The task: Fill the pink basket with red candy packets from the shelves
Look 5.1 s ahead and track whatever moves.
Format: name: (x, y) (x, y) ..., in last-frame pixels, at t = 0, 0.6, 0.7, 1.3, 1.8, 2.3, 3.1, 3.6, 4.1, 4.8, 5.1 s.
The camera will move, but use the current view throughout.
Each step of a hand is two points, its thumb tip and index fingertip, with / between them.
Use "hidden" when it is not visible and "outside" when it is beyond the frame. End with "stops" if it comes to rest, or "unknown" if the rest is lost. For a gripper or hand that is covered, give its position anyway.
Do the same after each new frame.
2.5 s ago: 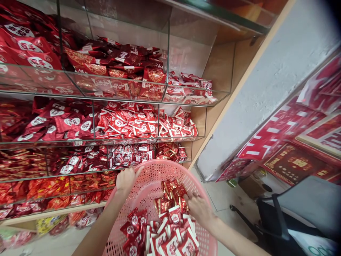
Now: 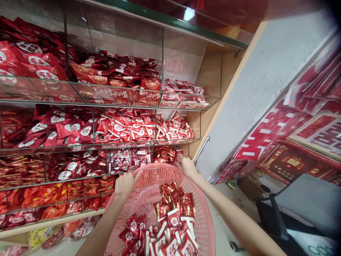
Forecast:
pink plastic basket: (158, 224) (157, 220) (157, 221) (159, 221) (158, 226) (158, 227) (159, 216) (155, 208) (156, 210) (159, 213) (159, 215)
red and gold candy packet: hidden hidden hidden (167, 155) (167, 187) (167, 199) hidden hidden hidden hidden hidden
right hand: (178, 163)/(178, 161) (161, 155)/(166, 152) (161, 155)/(166, 152) (166, 155)/(170, 156) (171, 189)/(171, 184) (173, 209)/(167, 196) (165, 144)/(164, 141) unknown

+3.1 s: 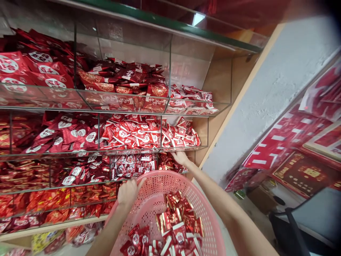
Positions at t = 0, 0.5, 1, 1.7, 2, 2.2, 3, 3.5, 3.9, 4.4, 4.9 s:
pink plastic basket: (164, 230) (159, 220) (160, 223) (163, 227) (163, 229) (163, 230) (161, 240) stops
red and gold candy packet: hidden hidden hidden hidden hidden hidden (176, 162) (189, 204) (191, 217) (197, 222) (192, 221)

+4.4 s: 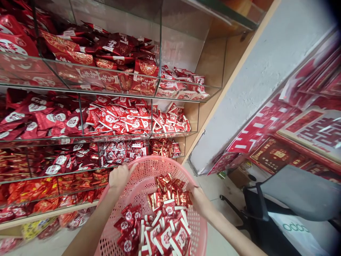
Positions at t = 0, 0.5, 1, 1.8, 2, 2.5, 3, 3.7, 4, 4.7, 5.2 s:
red and gold candy packet: hidden hidden hidden (174, 156) (159, 176) (145, 203) stops
red and gold candy packet: hidden hidden hidden hidden hidden hidden hidden hidden (164, 149) (163, 174) (171, 182)
right hand: (193, 195)/(186, 194) (188, 183)/(183, 184) (170, 157)/(162, 151) (174, 159)/(173, 157) (160, 181)/(158, 178) (147, 202)/(143, 196) (150, 202)/(144, 200) (160, 150)/(158, 152) (163, 146)/(162, 149) (167, 167)/(167, 170) (174, 177)/(177, 180)

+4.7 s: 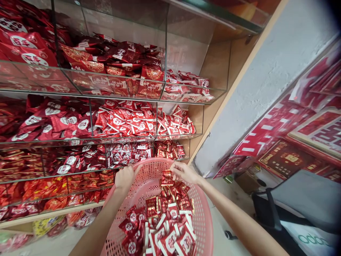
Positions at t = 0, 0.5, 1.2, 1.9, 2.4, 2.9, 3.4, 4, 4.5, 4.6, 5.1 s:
red and gold candy packet: (168, 176) (176, 184) (177, 190) hidden hidden hidden hidden hidden hidden hidden hidden
red and gold candy packet: hidden hidden hidden hidden hidden hidden hidden (172, 152) (178, 158) (177, 172) (188, 198)
right hand: (172, 169)/(172, 172) (179, 180)/(182, 183) (184, 189)/(185, 189) (187, 180)/(183, 182) (184, 183)/(180, 184) (187, 186)/(180, 184) (180, 160)/(175, 157) (173, 158)/(169, 152) (177, 162)/(177, 158) (177, 174)/(178, 171) (185, 194)/(186, 191)

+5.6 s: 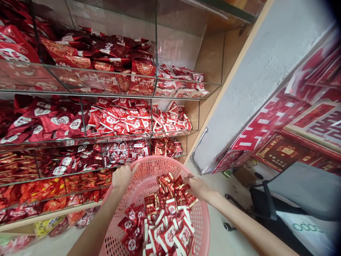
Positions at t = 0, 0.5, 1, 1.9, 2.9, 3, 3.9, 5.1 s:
red and gold candy packet: hidden hidden hidden (163, 147) (170, 195) (171, 198) hidden hidden
red and gold candy packet: hidden hidden hidden hidden hidden hidden (170, 146) (151, 205)
right hand: (191, 190)/(186, 186) (177, 169)/(175, 165) (160, 154)/(160, 147) (163, 155)/(162, 150) (175, 198)/(168, 194) (175, 199)/(168, 195) (171, 152)/(168, 142) (155, 215)/(147, 199)

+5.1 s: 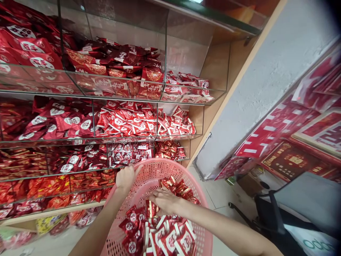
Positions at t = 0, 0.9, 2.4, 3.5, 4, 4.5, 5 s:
red and gold candy packet: hidden hidden (155, 186) (157, 190) (163, 192) (162, 191) hidden
right hand: (156, 218)/(149, 201) (154, 178)/(155, 175) (155, 196)/(151, 180) (159, 197)/(155, 193) (167, 198)/(160, 195) (163, 191)/(159, 190) (165, 149)/(170, 148)

